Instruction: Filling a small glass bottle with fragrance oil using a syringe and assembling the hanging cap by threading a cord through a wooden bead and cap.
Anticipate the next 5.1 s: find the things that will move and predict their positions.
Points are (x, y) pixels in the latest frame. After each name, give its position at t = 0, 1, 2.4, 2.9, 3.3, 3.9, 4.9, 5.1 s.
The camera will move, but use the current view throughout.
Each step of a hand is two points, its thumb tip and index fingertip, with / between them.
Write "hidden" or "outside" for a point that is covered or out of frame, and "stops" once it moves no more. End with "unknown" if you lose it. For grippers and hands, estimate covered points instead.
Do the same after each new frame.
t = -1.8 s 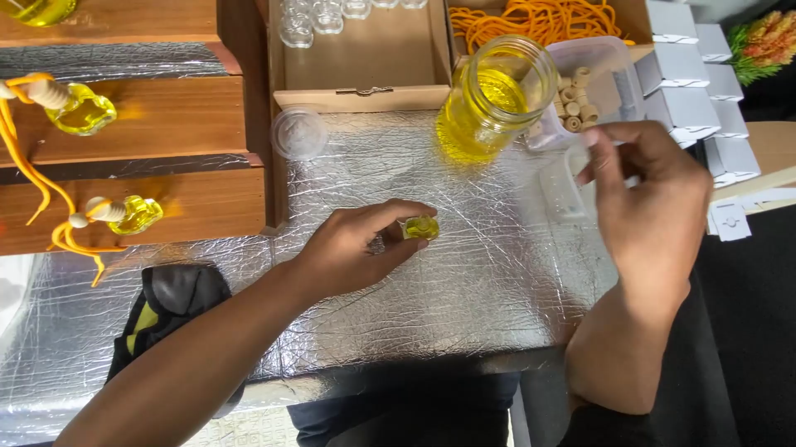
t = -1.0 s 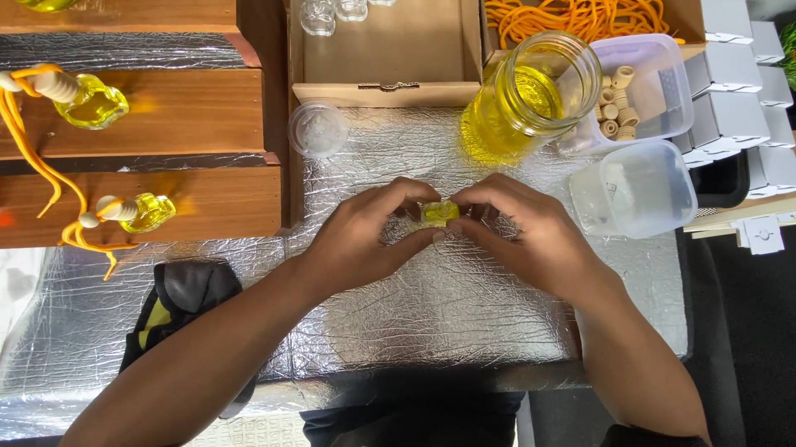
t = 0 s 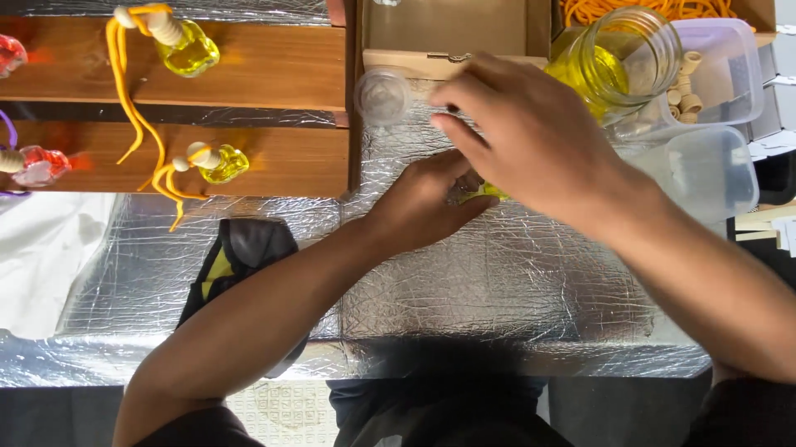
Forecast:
small glass bottle of yellow oil: (490, 191) (495, 185) (501, 181) (504, 183) (504, 186) stops
tiny translucent plastic stopper: hidden hidden (520, 149) (525, 167) (520, 173) (519, 175) (501, 177) (500, 175)
left hand: (492, 202)/(490, 171) (488, 201)/(486, 177) (495, 194)/(498, 175) (496, 200)/(498, 177) (498, 203)/(504, 182) (501, 204)/(502, 186) (501, 199)/(495, 183) (499, 202)/(494, 186)
right hand: (439, 122)/(447, 108) (419, 85)/(416, 110) (530, 164)/(523, 145) (537, 173)/(534, 156) (526, 192)/(527, 173) (525, 189)/(528, 171) (509, 229)/(509, 179) (507, 226)/(521, 191)

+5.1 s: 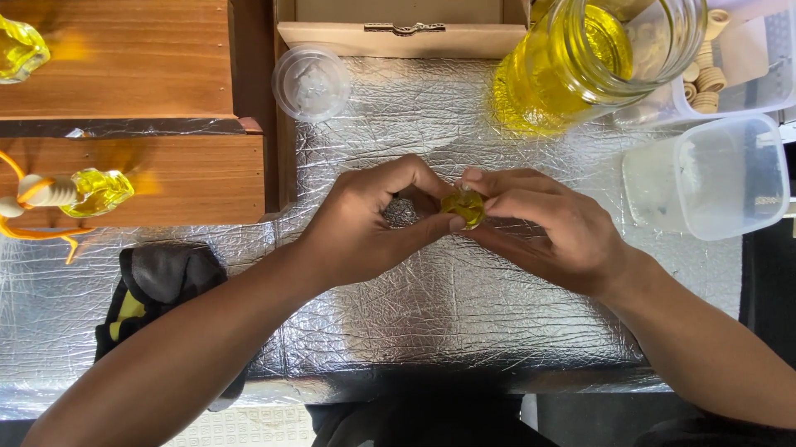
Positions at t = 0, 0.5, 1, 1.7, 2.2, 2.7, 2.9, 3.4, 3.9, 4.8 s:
small glass bottle of yellow oil: (463, 207) (463, 208) (469, 217) (477, 231) (482, 241) (486, 219) (488, 217) (468, 209) (480, 177) (477, 180)
tiny translucent plastic stopper: (464, 185) (462, 187) (467, 193) (475, 206) (488, 215) (498, 188) (496, 186) (453, 184) (452, 188) (447, 169)
left hand: (456, 228)/(448, 210) (456, 227)/(452, 208) (464, 237)/(460, 213) (472, 254)/(467, 225) (460, 250)/(452, 200) (454, 214)/(449, 165) (457, 223)/(450, 164) (458, 230)/(457, 142) (456, 220)/(451, 144) (440, 180)/(418, 127)
right hand: (474, 246)/(489, 207) (468, 243)/(490, 200) (460, 237)/(475, 188) (460, 245)/(477, 202) (464, 252)/(490, 204) (470, 248)/(503, 176) (471, 245)/(501, 172) (467, 234)/(482, 182) (491, 192)/(502, 157) (482, 211)/(502, 181)

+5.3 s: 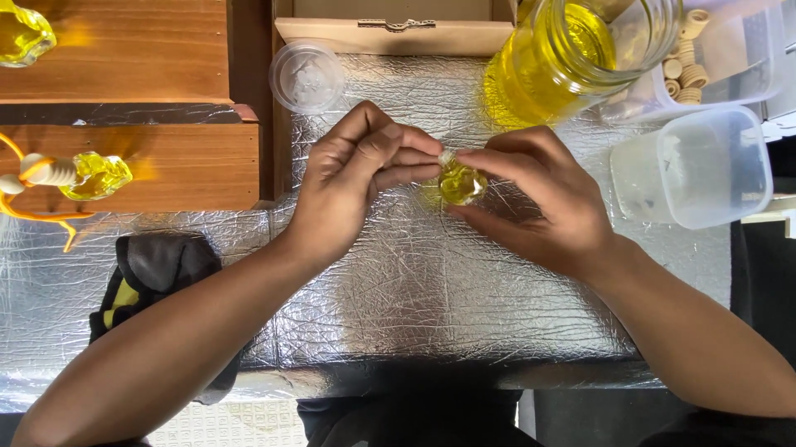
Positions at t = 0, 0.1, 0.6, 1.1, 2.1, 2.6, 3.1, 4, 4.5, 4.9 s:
small glass bottle of yellow oil: (460, 181) (471, 175) (493, 165) (479, 170) (477, 187) (472, 198) (455, 203) (446, 205) (439, 210) (438, 212)
black and yellow cloth: (154, 279) (154, 279) (154, 279) (209, 326) (419, 268) (409, 266) (397, 270) (402, 262) (399, 259) (399, 254)
tiny translucent plastic stopper: (445, 156) (456, 149) (488, 137) (471, 140) (463, 163) (453, 176) hidden hidden hidden (438, 211)
left hand: (391, 132)/(404, 150) (401, 137)/(426, 153) (381, 337)/(312, 373) (231, 374)/(231, 358) (444, 239)/(439, 231) (418, 186)/(402, 196) (424, 188)/(440, 147) (419, 196)/(426, 197) (417, 182)/(429, 181) (428, 219)/(428, 209)
right hand: (453, 213)/(463, 156) (457, 208)/(474, 149) (477, 197)/(500, 136) (461, 197)/(488, 143) (471, 210)/(481, 152) (464, 219)/(464, 170) (452, 223)/(452, 183) (455, 215)/(455, 222) (446, 225)/(447, 184) (438, 225)/(457, 219)

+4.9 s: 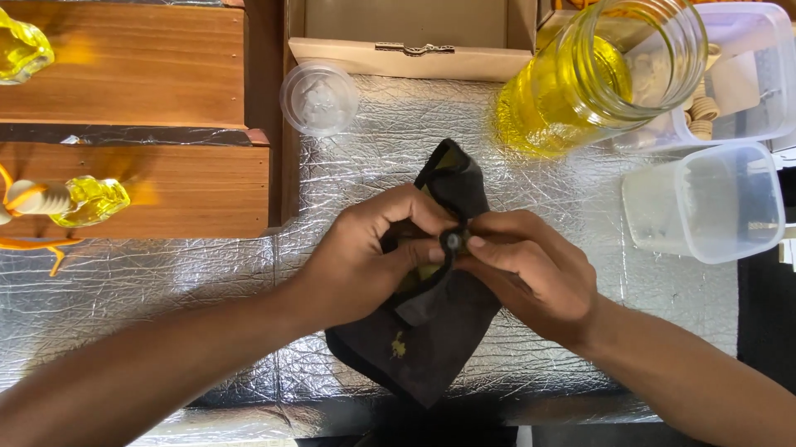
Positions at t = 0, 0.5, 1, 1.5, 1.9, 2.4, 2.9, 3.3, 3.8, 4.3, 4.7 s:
small glass bottle of yellow oil: (454, 242) (462, 243) (459, 235) (456, 228) (459, 226) (502, 179) (509, 185) (504, 195) (497, 203) (490, 220) (485, 188)
black and yellow cloth: (420, 292) (419, 289) (422, 292) (420, 299) (422, 304) (427, 305) (375, 303) (141, 295) (125, 295) stops
tiny translucent plastic stopper: (454, 241) (471, 228) (467, 227) (462, 226) (473, 224) (538, 170) hidden hidden hidden hidden (493, 159)
left hand: (444, 249)/(445, 239) (437, 227)/(462, 212) (443, 229)/(433, 241) (449, 245)/(456, 222) (445, 250)/(447, 217) (462, 280)/(458, 278) (385, 367)/(419, 342) (194, 329)/(203, 345) (512, 241)/(493, 187) (484, 241)/(472, 209) (477, 217)/(468, 177)
right hand: (453, 254)/(476, 250) (451, 269)/(486, 239) (464, 255)/(463, 230) (485, 232)/(476, 209) (481, 245)/(476, 212) (546, 172)/(537, 157) (555, 181)/(545, 159) (548, 191)/(535, 170) (521, 201)/(527, 193) (501, 207)/(532, 216) (487, 221)/(510, 163)

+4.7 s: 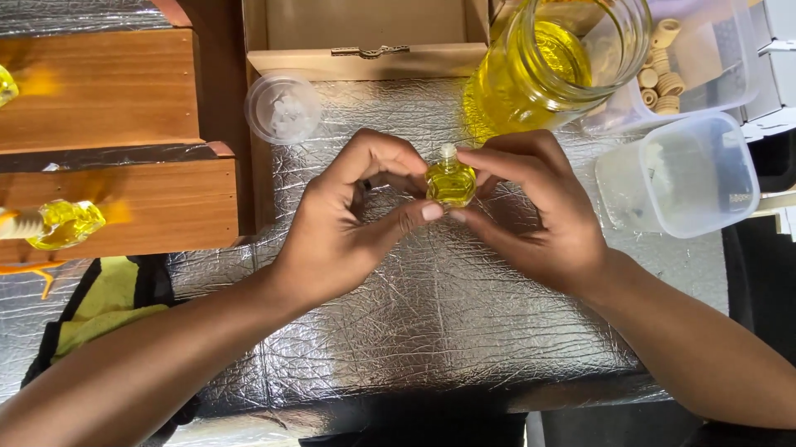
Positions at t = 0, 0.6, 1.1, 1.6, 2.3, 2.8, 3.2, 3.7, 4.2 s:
small glass bottle of yellow oil: (450, 181) (449, 185) (466, 195) (428, 157) (407, 144) stops
wooden bottle cap: hidden hidden hidden hidden hidden hidden hidden (648, 31) (487, 222)
left hand: (437, 209)/(423, 170) (432, 206)/(412, 167) (441, 226)/(424, 194) (455, 315)/(460, 294) (456, 314)/(471, 288) (471, 265)/(479, 262) (475, 262)/(492, 255) (473, 259)/(486, 256) (449, 245)/(461, 187)
right hand: (453, 213)/(465, 154) (452, 217)/(463, 157) (474, 193)/(478, 171) (427, 171)/(431, 144) (400, 161)/(415, 115) (742, 14)/(750, 10) (647, 27)/(624, 33) (654, 30)/(683, 21) (483, 251)/(504, 214)

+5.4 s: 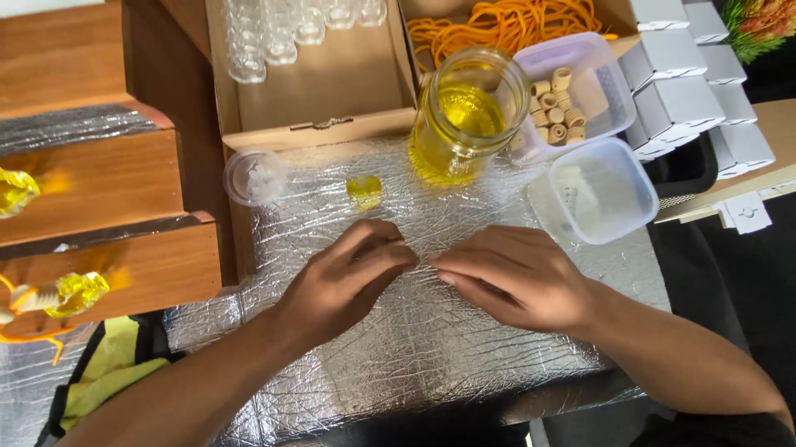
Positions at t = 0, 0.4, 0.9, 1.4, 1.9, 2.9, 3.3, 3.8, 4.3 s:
wooden bottle cap: hidden hidden hidden hidden hidden (384, 229) (379, 230) (381, 227) (393, 244)
orange cord: hidden hidden hidden hidden (465, 293) (462, 277) (448, 284) stops
left hand: (405, 267)/(415, 261) (411, 286)/(431, 278) (415, 296)/(427, 278) (417, 291)/(428, 275) (403, 292)/(415, 282) (386, 246)/(389, 209) (379, 241)/(386, 211) (372, 237)/(384, 216) (397, 260)/(392, 228)
right hand: (446, 268)/(429, 266) (599, 188)/(574, 194) (521, 2)/(538, 10) unknown

